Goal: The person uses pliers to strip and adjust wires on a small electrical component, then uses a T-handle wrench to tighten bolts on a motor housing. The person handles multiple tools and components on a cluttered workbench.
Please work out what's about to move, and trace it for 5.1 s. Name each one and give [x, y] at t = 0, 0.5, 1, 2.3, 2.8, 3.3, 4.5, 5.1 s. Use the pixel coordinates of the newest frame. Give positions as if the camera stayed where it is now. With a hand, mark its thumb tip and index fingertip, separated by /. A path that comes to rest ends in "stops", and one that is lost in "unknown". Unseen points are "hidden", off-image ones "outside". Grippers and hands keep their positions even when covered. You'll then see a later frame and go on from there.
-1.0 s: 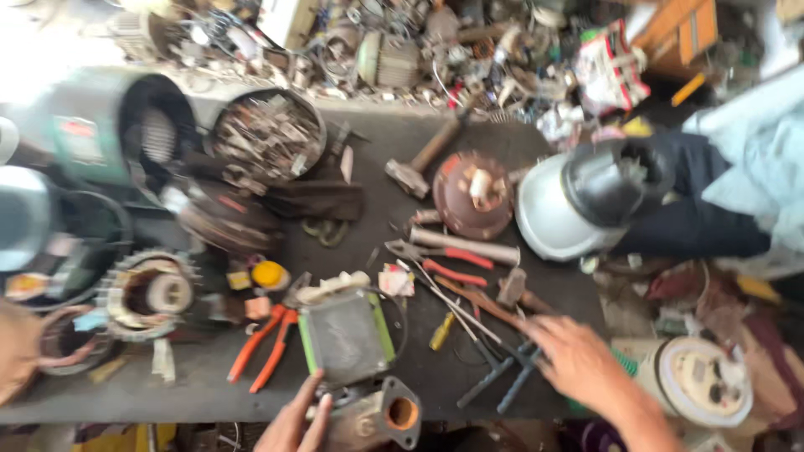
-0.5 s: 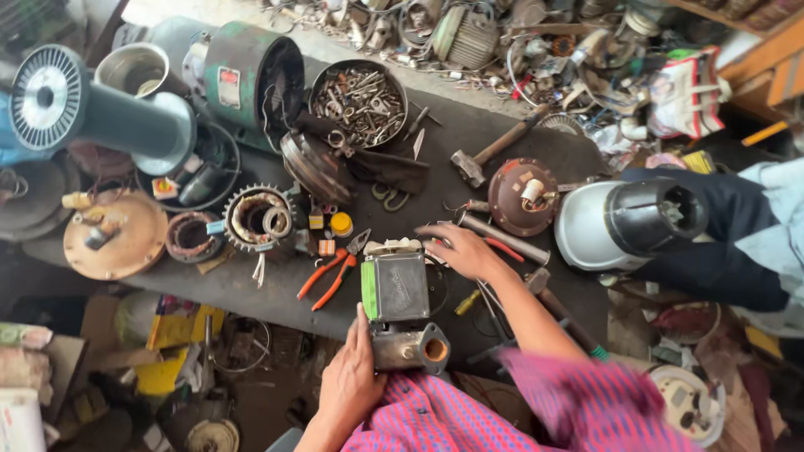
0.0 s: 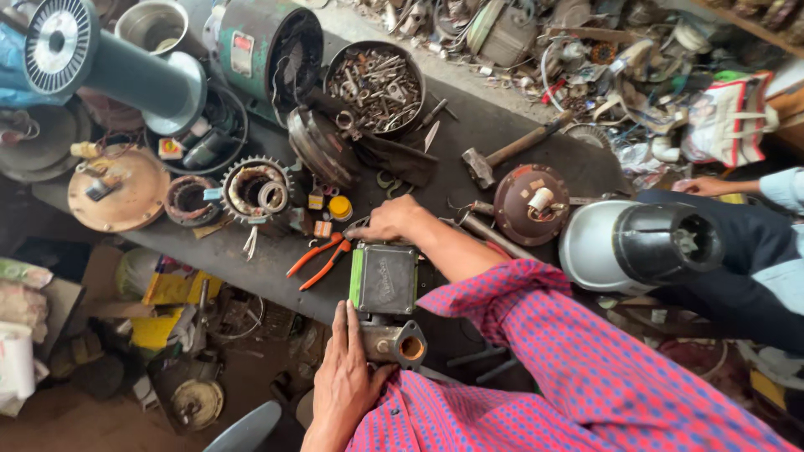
small grey and green pump motor with flanged pipe: [387, 296] [387, 297] [388, 298] [388, 297] [388, 297] [388, 296] [374, 279] [374, 282]
left hand: [394, 368]/[346, 299] [392, 374]/[345, 305] [393, 375]/[344, 304] [403, 371]/[320, 310] [402, 370]/[323, 307] [377, 345]/[345, 308] [315, 269]/[313, 262] [285, 346]/[296, 342]
right hand: [342, 238]/[382, 229] [342, 234]/[378, 230] [353, 239]/[388, 238] [356, 239]/[376, 226] [354, 239]/[394, 233] [418, 221]/[416, 214] [442, 284]/[446, 273] [435, 254]/[419, 230]

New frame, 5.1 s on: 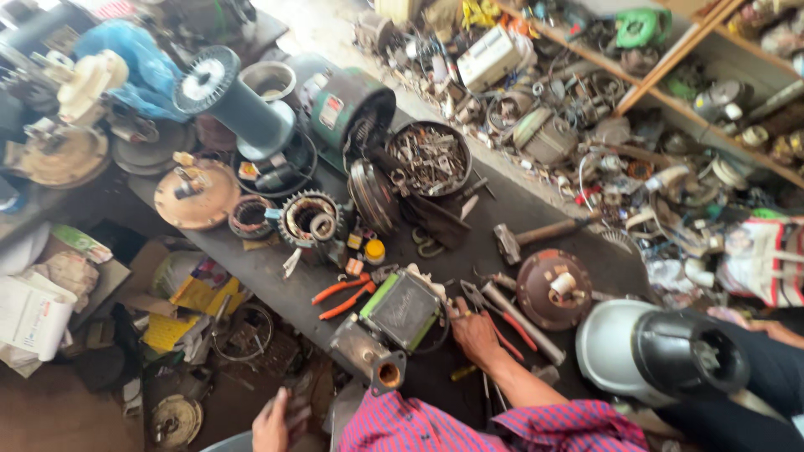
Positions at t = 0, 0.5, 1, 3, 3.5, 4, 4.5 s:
left hand: [285, 374]/[296, 375] [311, 391]/[310, 398] [306, 411]/[305, 415] [314, 351]/[312, 343] [334, 327]/[345, 330] [302, 304]/[316, 311] [338, 427]/[346, 422]
right hand: [451, 317]/[440, 291] [449, 310]/[441, 284] [460, 344]/[459, 319] [285, 392]/[283, 376] [469, 395]/[479, 389] [588, 439]/[597, 437] [603, 388]/[624, 372]

